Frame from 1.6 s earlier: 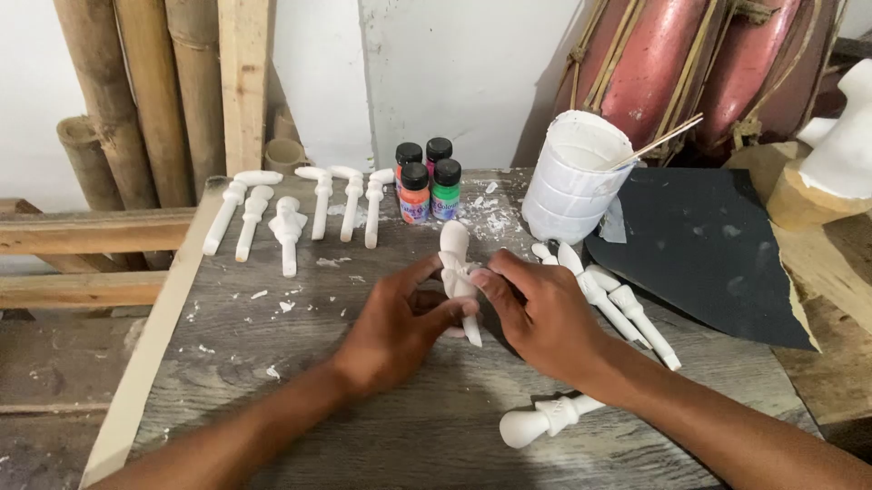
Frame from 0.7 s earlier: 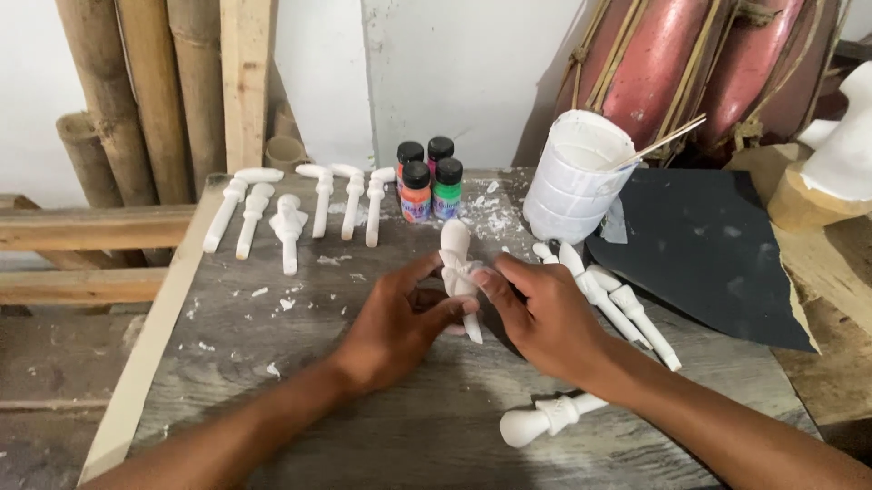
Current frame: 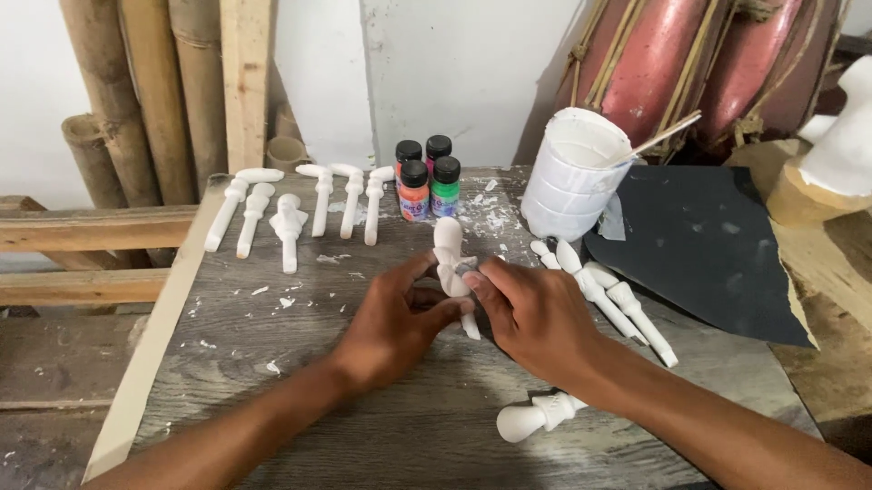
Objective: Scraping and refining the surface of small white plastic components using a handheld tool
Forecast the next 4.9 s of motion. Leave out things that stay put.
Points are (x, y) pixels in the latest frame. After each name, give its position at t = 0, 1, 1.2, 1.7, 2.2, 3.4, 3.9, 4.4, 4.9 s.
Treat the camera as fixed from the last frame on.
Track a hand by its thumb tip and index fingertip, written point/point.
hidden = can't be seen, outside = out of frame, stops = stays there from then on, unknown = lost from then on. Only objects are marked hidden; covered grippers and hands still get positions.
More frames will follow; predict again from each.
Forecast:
white carved figurine piece: (454, 272) (449, 271) (449, 270) (456, 279) (455, 278) (432, 250) (451, 264) (446, 261) (461, 272)
folded grey sandpaper strip: (466, 271) (472, 275) (474, 282) (477, 287) (481, 293) (503, 266) (516, 266) (496, 275) (488, 290)
left hand: (465, 305)/(462, 254) (470, 311)/(447, 275) (472, 313)/(451, 276) (461, 303)/(446, 282) (458, 300)/(443, 278) (456, 280)/(432, 236) (472, 311)/(446, 256) (468, 305)/(447, 244) (464, 304)/(453, 265)
right hand: (476, 276)/(498, 304) (483, 282)/(472, 265) (481, 291)/(487, 278) (497, 281)/(488, 269) (500, 292)/(488, 282) (517, 274)/(522, 261) (501, 283)/(492, 246) (498, 281)/(506, 258) (493, 291)/(494, 276)

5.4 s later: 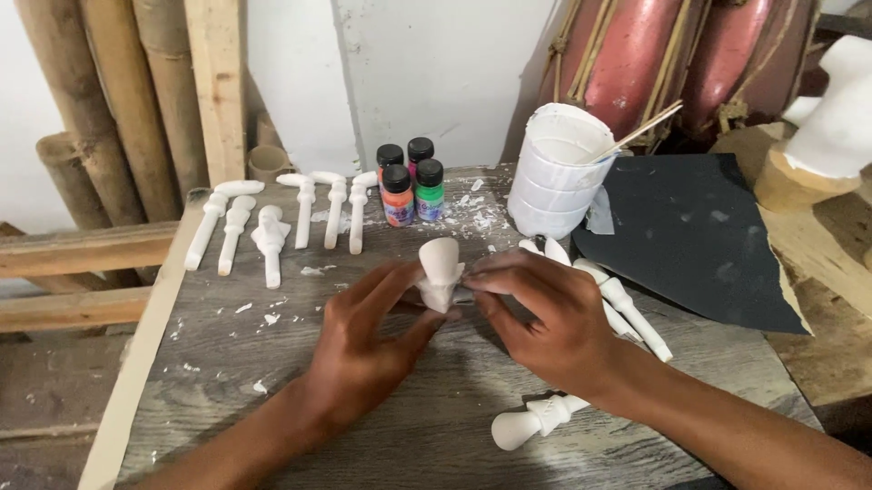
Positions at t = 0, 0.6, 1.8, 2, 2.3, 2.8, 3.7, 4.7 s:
white carved figurine piece: (439, 279) (442, 283) (438, 277) (424, 257) (438, 273) (442, 274) (449, 273) (439, 264)
folded grey sandpaper strip: (465, 287) (467, 295) (476, 268) (479, 254) (451, 283) (460, 278) (477, 279) (466, 278)
left hand: (445, 312)/(435, 276) (451, 313)/(437, 269) (449, 307)/(432, 271) (443, 292)/(421, 266) (447, 309)/(434, 269) (446, 305)/(435, 270) (459, 321)/(436, 270) (457, 309)/(432, 252)
right hand: (477, 287)/(473, 281) (477, 300)/(472, 285) (499, 256)/(481, 262) (492, 254)/(491, 251) (487, 275)/(461, 273) (493, 270)/(471, 270) (479, 289)/(490, 285) (465, 293)/(478, 291)

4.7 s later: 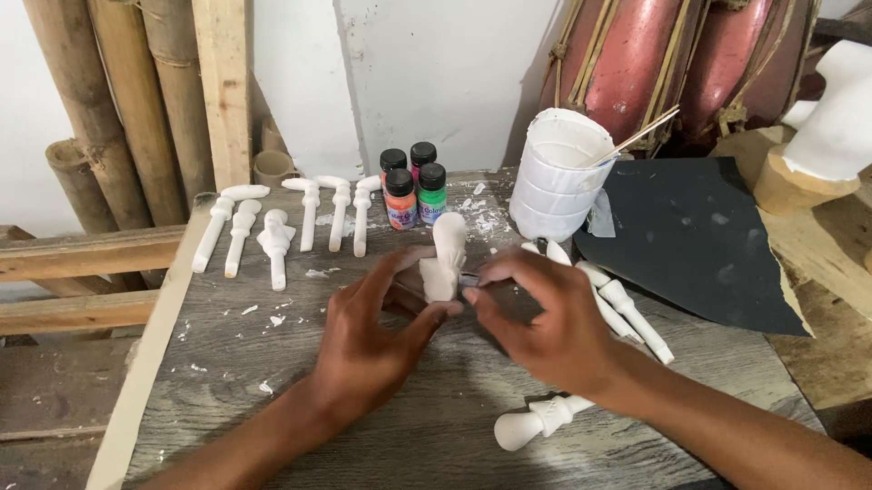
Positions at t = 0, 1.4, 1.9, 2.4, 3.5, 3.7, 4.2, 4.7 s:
folded grey sandpaper strip: (469, 280) (472, 265) (455, 328) (467, 350) (494, 271) (475, 268) (468, 259) (469, 268)
left hand: (460, 310)/(436, 254) (466, 313)/(443, 272) (451, 312)/(438, 258) (453, 315)/(448, 250) (455, 312)/(449, 254) (453, 311)/(440, 261) (455, 310)/(433, 276) (460, 312)/(460, 291)
right hand: (468, 294)/(481, 293) (474, 291)/(501, 288) (462, 314)/(471, 303) (463, 344)/(470, 332) (479, 305)/(486, 281) (469, 304)/(474, 295) (466, 282)/(464, 289) (461, 288)/(462, 296)

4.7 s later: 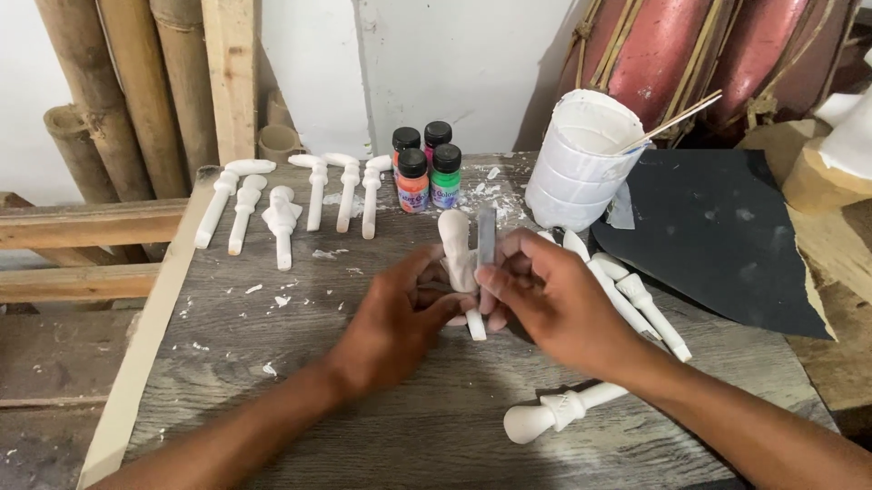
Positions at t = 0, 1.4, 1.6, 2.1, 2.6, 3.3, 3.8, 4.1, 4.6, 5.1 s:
folded grey sandpaper strip: (486, 255) (472, 247) (471, 242) (473, 242) (478, 240) (479, 230) (468, 238) (470, 235) stops
left hand: (475, 301)/(476, 279) (468, 301)/(451, 249) (474, 296)/(454, 240) (476, 299)/(456, 246) (475, 305)/(460, 255) (474, 299)/(452, 247) (467, 294)/(469, 263) (472, 299)/(473, 270) (472, 303)/(471, 285) (474, 298)/(456, 248)
right hand: (479, 276)/(478, 284) (476, 276)/(492, 312) (474, 271)/(492, 312) (477, 274)/(503, 311) (479, 273)/(493, 311) (484, 253)/(502, 299) (467, 281)/(478, 301) (468, 273)/(486, 305) (477, 268)/(509, 297) (480, 271)/(502, 299)

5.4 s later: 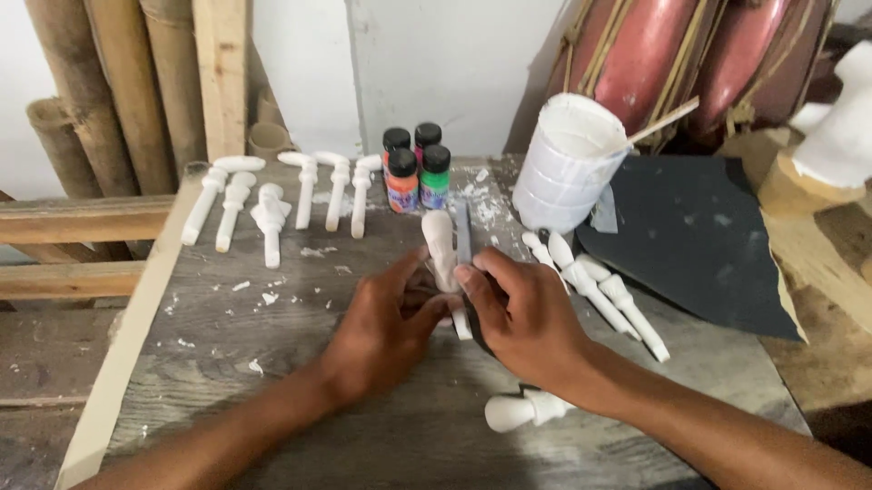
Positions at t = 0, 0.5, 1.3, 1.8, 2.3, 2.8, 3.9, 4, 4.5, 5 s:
white carved figurine piece: (443, 268) (445, 267) (453, 269) (415, 258) (426, 257) (436, 270) (443, 256) (444, 252) (428, 267) (422, 291)
folded grey sandpaper strip: (463, 238) (467, 227) (506, 195) (491, 220) (496, 211) (484, 255) (459, 269) (461, 264) (458, 264) (455, 273)
left hand: (459, 300)/(447, 253) (463, 300)/(445, 251) (461, 302)/(455, 248) (406, 283)/(430, 253) (421, 265)/(440, 233) (437, 296)/(444, 237) (450, 289)/(442, 249) (437, 282)/(436, 243) (449, 300)/(431, 249) (439, 298)/(435, 264)
right hand: (466, 268)/(488, 298) (472, 258)/(494, 293) (499, 231)/(510, 264) (480, 255)/(496, 283) (476, 262)/(471, 227) (479, 254)/(475, 251) (464, 276)/(466, 275) (473, 266)/(471, 267) (468, 267)/(463, 263) (466, 281)/(452, 285)

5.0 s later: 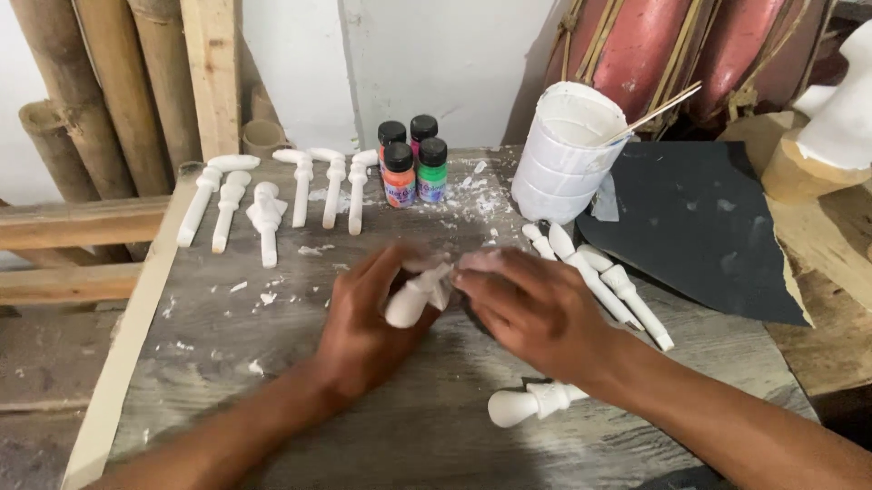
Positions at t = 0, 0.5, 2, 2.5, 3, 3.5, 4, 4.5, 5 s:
white carved figurine piece: (421, 291) (421, 304) (431, 308) (433, 304) (428, 294) (428, 296) (424, 296) (434, 307) (427, 308)
folded grey sandpaper strip: (454, 274) (465, 263) (456, 291) (462, 283) (474, 299) (453, 295) stops
left hand: (439, 298)/(434, 265) (439, 308)/(434, 272) (426, 311)/(433, 279) (437, 300)/(437, 276) (437, 297)/(437, 268) (439, 299)/(433, 272) (427, 291)/(425, 270) (436, 303)/(443, 274) (440, 309)/(430, 284)
right hand: (466, 281)/(451, 285) (451, 293)/(455, 286) (456, 302)/(461, 289) (468, 282)/(465, 274) (468, 285)/(465, 283) (459, 303)/(459, 288) (463, 299)/(461, 294) (454, 302)/(461, 298) (466, 297)/(459, 296)

